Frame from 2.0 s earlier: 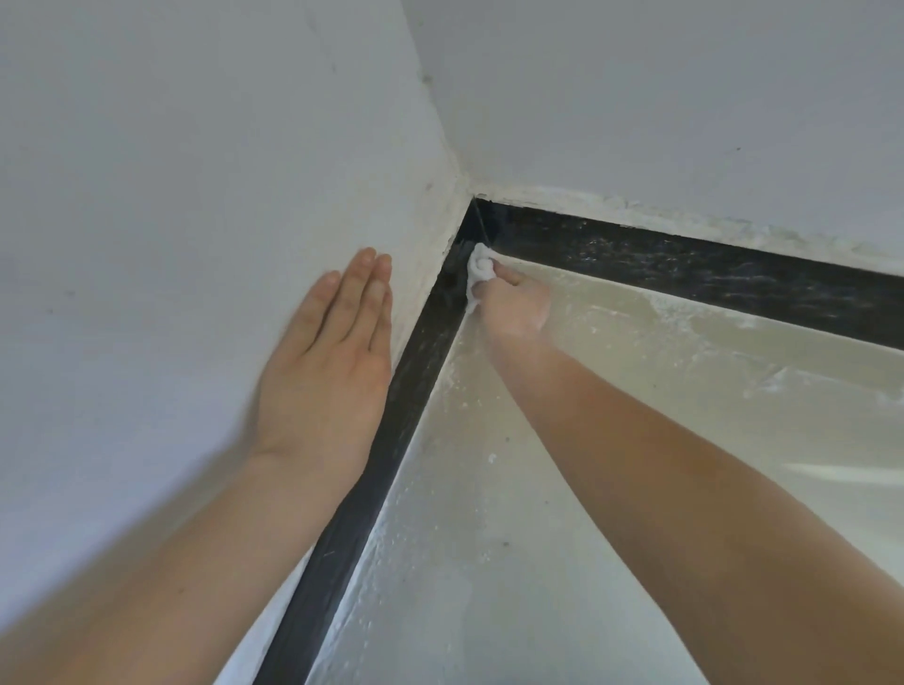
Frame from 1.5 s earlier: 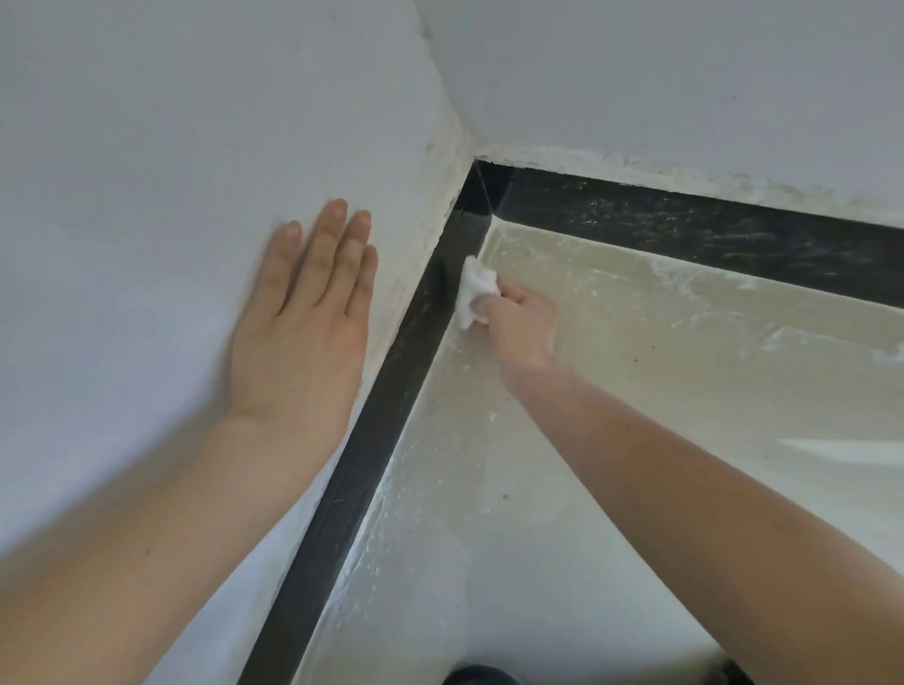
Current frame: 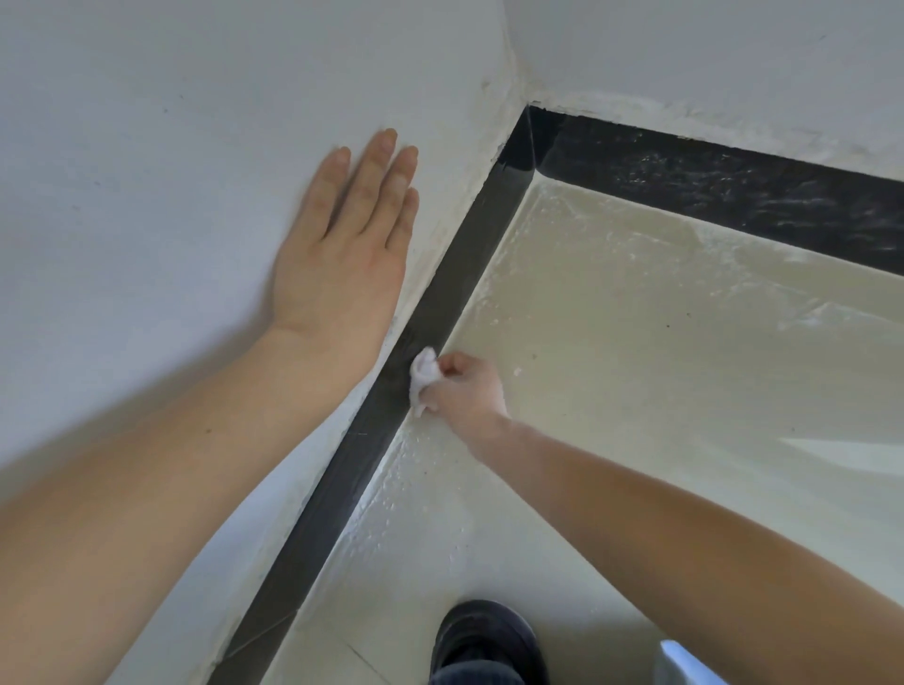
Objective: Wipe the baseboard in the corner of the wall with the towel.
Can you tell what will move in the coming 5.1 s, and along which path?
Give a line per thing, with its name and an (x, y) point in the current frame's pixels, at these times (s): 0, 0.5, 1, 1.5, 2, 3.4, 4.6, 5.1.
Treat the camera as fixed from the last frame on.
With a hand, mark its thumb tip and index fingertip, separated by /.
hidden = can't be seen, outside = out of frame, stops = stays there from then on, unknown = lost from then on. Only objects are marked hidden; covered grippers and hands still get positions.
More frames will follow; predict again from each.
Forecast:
small white towel: (424, 379) (407, 396) (429, 389) (371, 516) (460, 303) (622, 166) (613, 162) (561, 128)
left hand: (403, 267)/(428, 175) (402, 268)/(424, 181) (394, 264)/(419, 183) (367, 280)/(405, 199) (374, 275)/(409, 202) (485, 180)/(493, 95) (488, 184)/(495, 103) (487, 184)/(494, 102)
right hand: (426, 383)/(422, 384) (411, 398)/(403, 404) (426, 385)/(428, 387) (378, 512)/(379, 514) (479, 299)/(462, 298) (626, 212)/(617, 214) (649, 195)/(642, 210) (580, 193)/(574, 198)

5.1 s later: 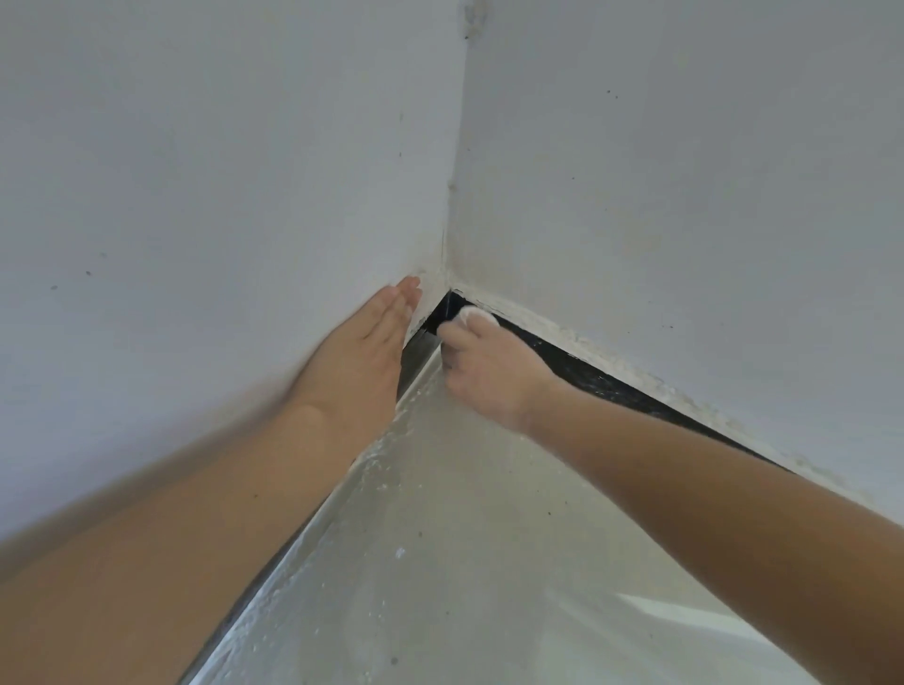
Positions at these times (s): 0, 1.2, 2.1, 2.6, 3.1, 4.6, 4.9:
small white towel: (473, 319) (578, 401) (618, 408) (625, 418) (711, 485) (725, 468) (772, 516)
left hand: (404, 359)/(424, 292) (424, 370)/(426, 297) (609, 335)/(634, 244) (616, 340)/(635, 247) (620, 343)/(637, 247) (890, 382)/outside (839, 390)/outside
right hand: (484, 378)/(477, 380) (598, 448)/(585, 451) (663, 460)/(660, 469) (629, 470)/(613, 469) (712, 546)/(699, 564) (769, 560)/(772, 561) (775, 592)/(759, 591)

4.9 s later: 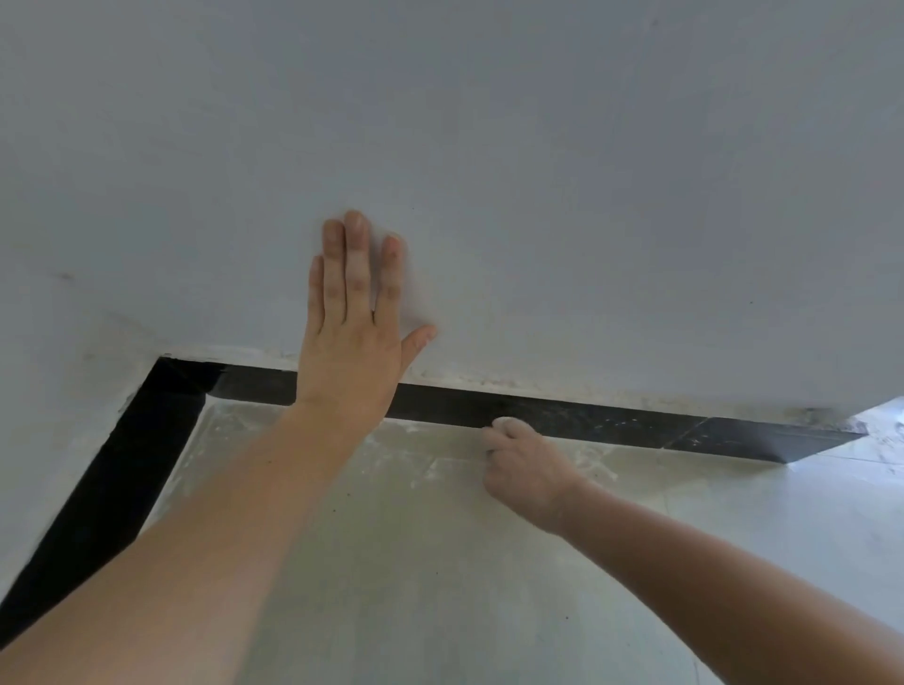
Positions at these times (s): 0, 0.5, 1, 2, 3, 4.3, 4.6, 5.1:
small white towel: (508, 427) (446, 411) (615, 458) (821, 471) (585, 432) (494, 424) (392, 458) (358, 429)
left hand: (437, 321)/(379, 232) (438, 321)/(383, 230) (495, 350)/(488, 264) (513, 339)/(487, 264) (493, 346)/(486, 267) (357, 356)/(332, 280) (326, 354)/(306, 278) (296, 348)/(270, 274)
right hand: (524, 486)/(514, 491) (488, 470)/(490, 470) (621, 469)/(616, 461) (806, 463)/(816, 469) (584, 433)/(590, 432) (500, 442)/(491, 425) (416, 487)/(404, 475) (396, 460)/(373, 440)

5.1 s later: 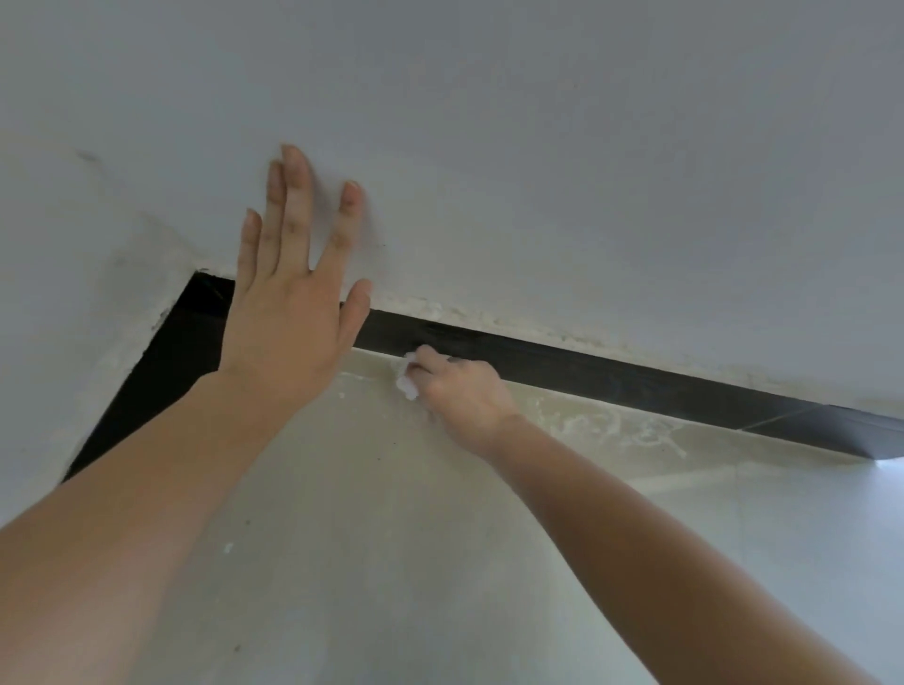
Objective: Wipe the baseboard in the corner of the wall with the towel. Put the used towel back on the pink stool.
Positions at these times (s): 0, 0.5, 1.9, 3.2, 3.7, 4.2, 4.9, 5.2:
small white towel: (410, 376) (298, 313) hidden hidden hidden hidden hidden hidden
left hand: (361, 275)/(341, 179) (38, 342)/outside unknown
right hand: (449, 413)/(426, 389) (307, 336)/(278, 322) unknown

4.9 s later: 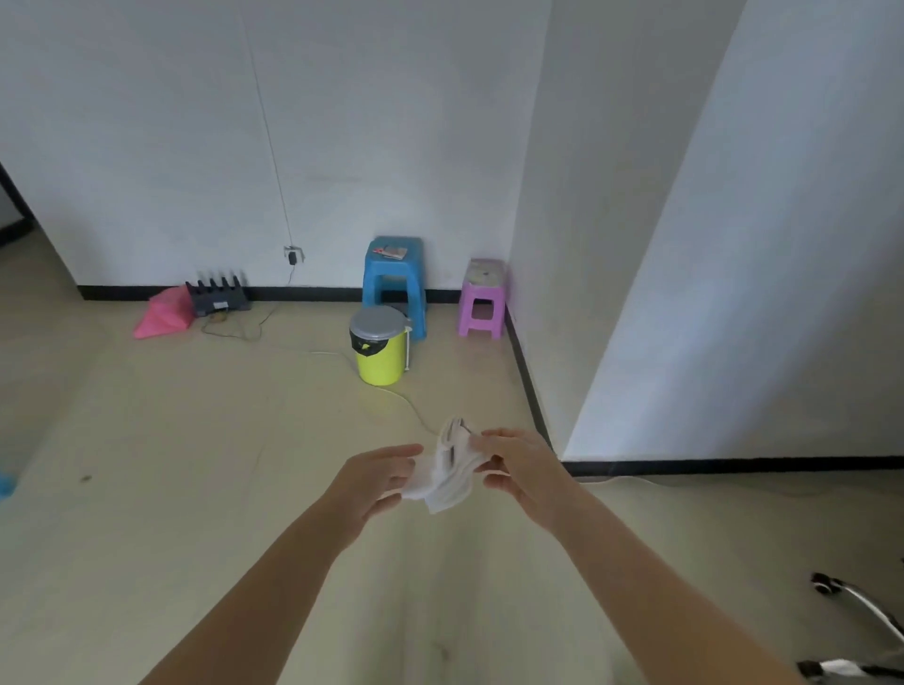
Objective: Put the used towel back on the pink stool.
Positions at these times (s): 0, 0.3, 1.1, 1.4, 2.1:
small white towel: (446, 469) (430, 322) (487, 216) (493, 197) (488, 240)
left hand: (407, 475)/(424, 453) (423, 318)/(425, 321) (483, 207)/(479, 216) (487, 190)/(489, 195) (478, 238)/(483, 240)
right hand: (469, 443)/(468, 448) (443, 311)/(444, 308) (496, 221)/(497, 227) (503, 195)/(503, 195) (495, 239)/(492, 240)

